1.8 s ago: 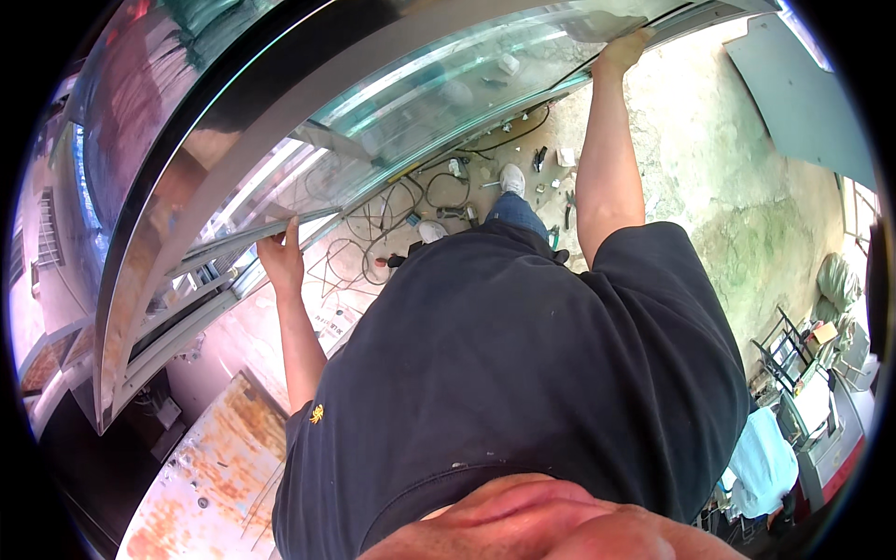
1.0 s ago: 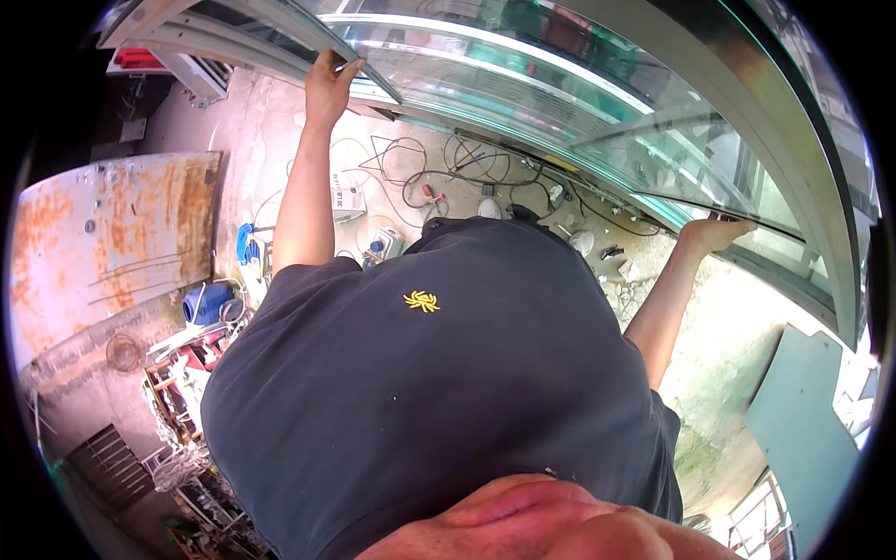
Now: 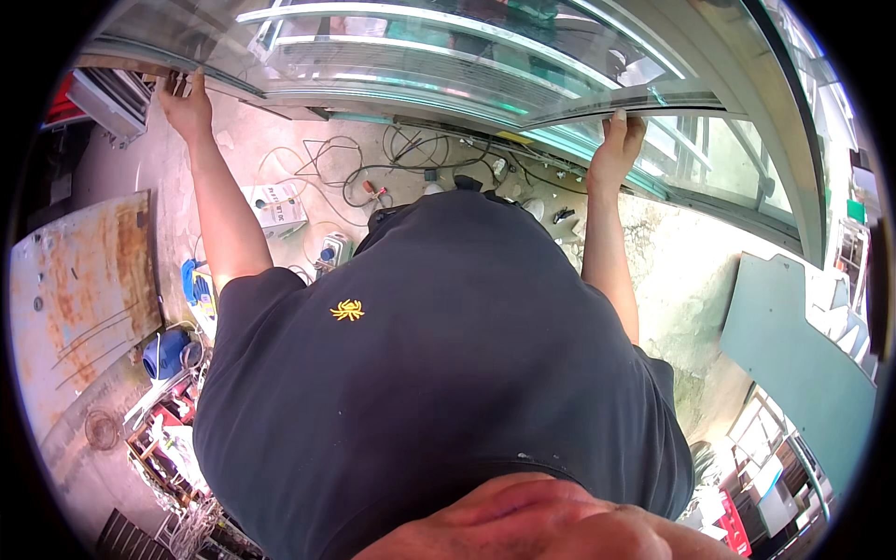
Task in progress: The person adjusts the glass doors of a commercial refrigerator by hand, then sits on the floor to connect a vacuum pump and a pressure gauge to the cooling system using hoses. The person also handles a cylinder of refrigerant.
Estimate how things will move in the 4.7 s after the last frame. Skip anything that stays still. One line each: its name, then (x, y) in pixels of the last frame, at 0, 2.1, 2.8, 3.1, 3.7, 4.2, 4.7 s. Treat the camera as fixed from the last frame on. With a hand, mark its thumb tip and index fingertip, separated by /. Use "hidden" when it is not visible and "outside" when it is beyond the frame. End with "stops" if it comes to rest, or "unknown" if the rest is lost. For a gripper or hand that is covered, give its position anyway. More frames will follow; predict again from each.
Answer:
framed glass refrigerator door: (427, 59) (381, 15) hidden hidden hidden hidden hidden
left hand: (201, 65)/(173, 72) (371, 214)/(372, 210) (374, 335)/(373, 329) (367, 345)/(366, 343) (371, 388)/(370, 396) (372, 332)/(372, 331) (374, 249)/(372, 242)
right hand: (620, 114)/(626, 105) (548, 305)/(549, 302) (478, 366)/(480, 363) (476, 372)/(478, 368) (479, 375)/(481, 371) (486, 246)/(490, 246) (523, 164)/(527, 155)

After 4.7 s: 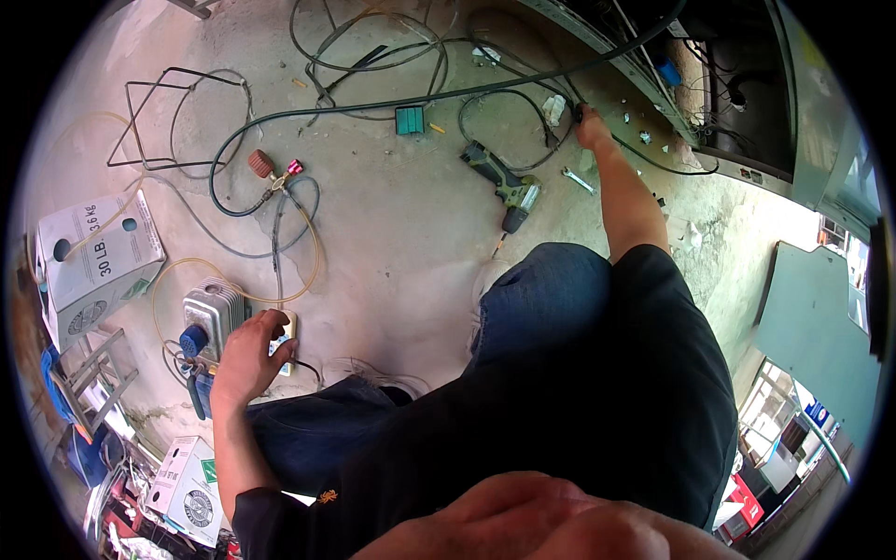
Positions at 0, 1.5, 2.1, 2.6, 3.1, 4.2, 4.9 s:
black power cord with plug: (623, 146) (377, 283) (422, 337) (405, 325) stops
left hand: (290, 337)/(281, 318) (210, 335)/(214, 327) (279, 361)/(283, 353) (300, 340)/(297, 327) (309, 331)/(307, 333) (311, 327)/(307, 328) (311, 326)/(303, 325)
right hand: (578, 123)/(584, 109) (471, 238)/(456, 226) (492, 285)/(496, 279) (493, 280)/(491, 263) (496, 289)/(490, 273) (493, 291)/(489, 274) (489, 292)/(485, 274)

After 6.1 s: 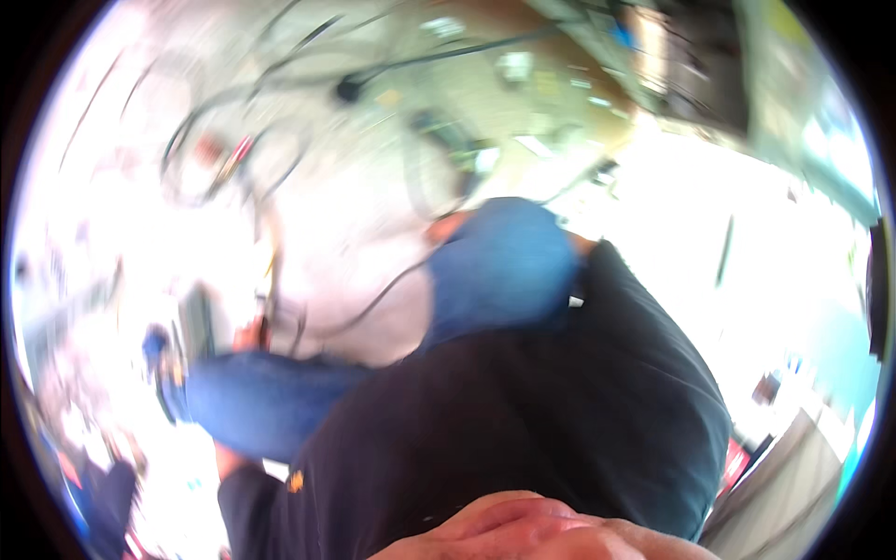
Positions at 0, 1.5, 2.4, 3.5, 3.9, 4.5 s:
black power cord with plug: (385, 291) (378, 344) stops
left hand: (266, 304)/(271, 315) (219, 212)/(252, 185) (297, 248)/(269, 185) unknown
right hand: (475, 244)/(471, 225) (240, 230)/(219, 191) (301, 255)/(274, 234) (467, 337)/(456, 272) (473, 412)/(467, 361) (463, 415)/(456, 371)

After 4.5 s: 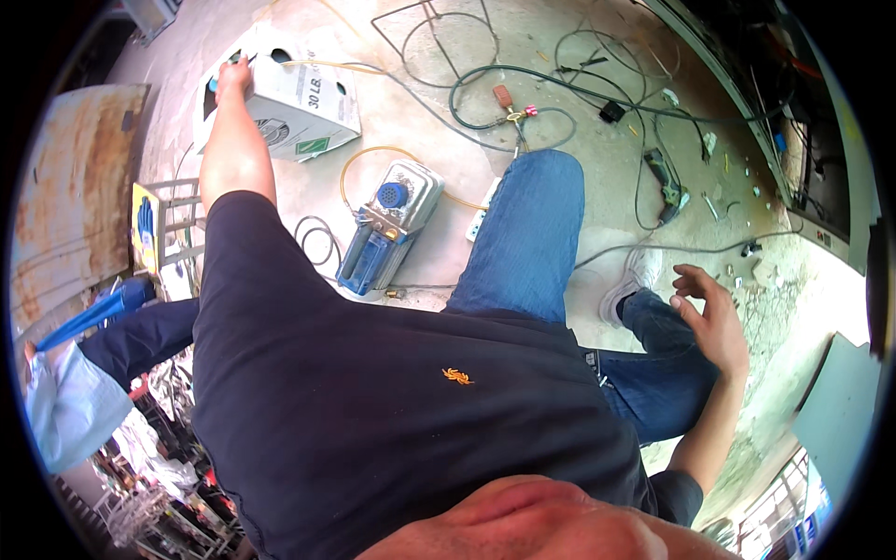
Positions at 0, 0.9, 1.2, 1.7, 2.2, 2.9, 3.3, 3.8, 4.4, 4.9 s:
boxed 30 lb refrigerant cylinder: (280, 101) (274, 142) (293, 116) (288, 109) stops
pressure gauge with red cover and brass valve: (510, 105) (510, 105) (510, 105) (510, 105) (510, 105) (510, 105) (510, 105) (505, 107) (633, 109) (613, 114)
yellow refrigerant hose: (343, 59) (343, 59) (343, 59) (410, 67) (492, 154) (548, 143) (588, 146) (614, 200) (594, 229) (590, 189)
yellow vacuum pump hose: (406, 154) (406, 154) (406, 154) (406, 154) (406, 154) (406, 154) (406, 154) (406, 154) (578, 211) (573, 223)
black rubber hose: (609, 98) (609, 98) (609, 98) (609, 98) (609, 98) (609, 98) (609, 98) (589, 91) (636, 108) (646, 114)
left hand: (244, 55)/(222, 65) (245, 162)/(215, 129) (267, 124)/(251, 80) (213, 54)/(213, 62) (654, 148)/(672, 144) (374, 205)/(363, 212) (503, 108)/(488, 108) (510, 109)/(490, 109) (609, 112)/(603, 84) (606, 126)/(602, 97)
right hand: (678, 301)/(682, 269) (677, 251)/(678, 228) (672, 245)/(676, 225) (687, 259)/(691, 235) (718, 107)/(683, 81) (779, 128)/(765, 112) (780, 146)/(764, 134) (757, 234)/(743, 230) (638, 152)/(654, 146) (612, 165)/(630, 147)

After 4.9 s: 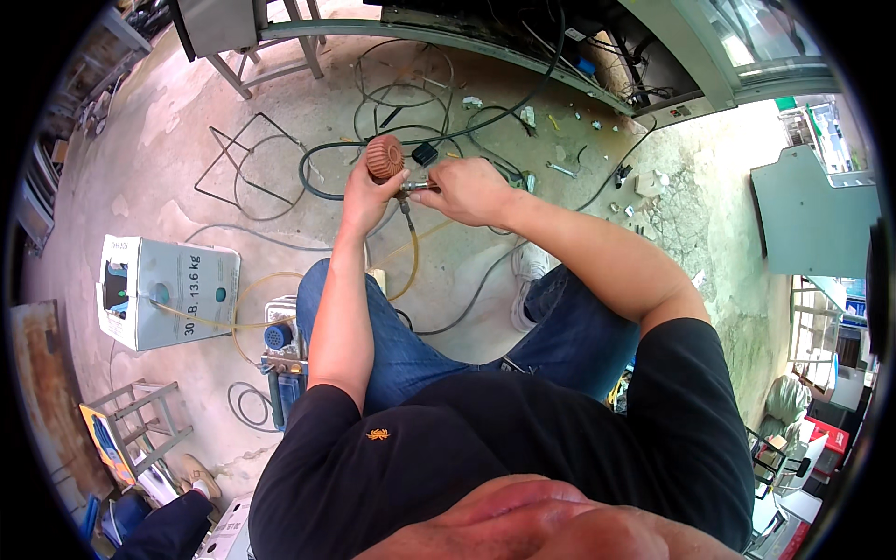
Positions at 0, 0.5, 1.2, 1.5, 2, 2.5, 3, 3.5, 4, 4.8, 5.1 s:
pressure gauge with red cover and brass valve: (389, 165) (390, 165) (394, 162) (401, 161) (409, 166) (416, 171) (418, 171) (419, 170) (411, 161) (378, 161) (379, 158)
yellow refrigerant hose: (427, 235) (428, 231) (432, 234) (435, 230) (393, 243) (399, 248) (434, 247) (438, 248) (430, 238) (403, 235) (397, 239)
yellow vacuum pump hose: (410, 280) (410, 276) (411, 275) (413, 273) (416, 277) (414, 275) (418, 271) (420, 275) (410, 273) (390, 277) (394, 281)
left hand: (406, 174)/(391, 150) (406, 170)/(393, 153) (407, 170)/(394, 152) (412, 169)/(400, 152) (410, 155)/(413, 156) (417, 152)/(419, 156) (417, 150)/(422, 150) (410, 154)/(417, 151) (391, 180)/(372, 167) (271, 411)/(286, 431) (268, 419)/(287, 426)
right hand: (427, 204)/(435, 178) (417, 195)/(439, 182) (420, 197)/(439, 173) (424, 198)/(443, 178) (435, 214)/(441, 193) (436, 218)/(449, 205) (435, 216)/(452, 211) (430, 216)/(451, 215) (432, 185)/(459, 190) (405, 179)/(432, 181) (402, 179)/(433, 180)

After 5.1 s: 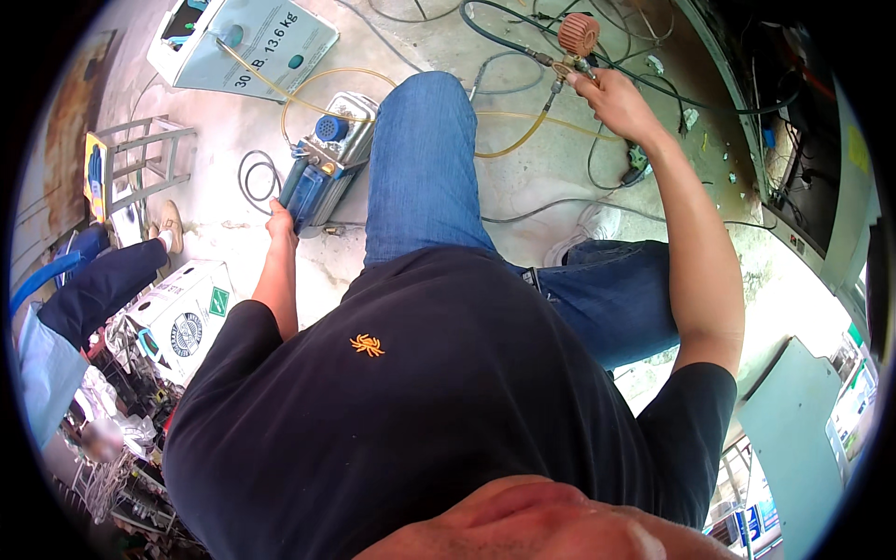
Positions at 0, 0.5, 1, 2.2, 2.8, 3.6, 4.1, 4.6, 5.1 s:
pressure gauge with red cover and brass valve: (575, 45) (618, 27) (610, 7) outside outside outside outside outside outside
yellow refrigerant hose: (511, 116) (534, 110) (557, 95) (551, 98) (554, 92) (559, 99) (542, 94) (486, 97) (401, 76)
yellow vacuum pump hose: (497, 154) (498, 116) (384, 60) (363, 62) (379, 63) (380, 65) (371, 71) (378, 66) (386, 62)
black rubber hose: (630, 76) (683, 107) (680, 107) (590, 69) (603, 72) (586, 63) (594, 66) (657, 95) (645, 97)
left hand: (270, 197)/(283, 212) (337, 129)/(329, 124) (569, 38)/(561, 38) (568, 16)/(570, 41) (556, 15)/(555, 35) (551, 25)/(553, 46) (501, 10)/(517, 29) outside (282, 85)/(289, 79)
right hand: (570, 76)/(592, 99) (600, 46)/(613, 70) (595, 32)/(598, 58) (598, 23)/(597, 47) (581, 14)/(583, 39) (577, 22)/(587, 49) (584, 16)/(588, 42) outside/(519, 16) outside/(494, 15)

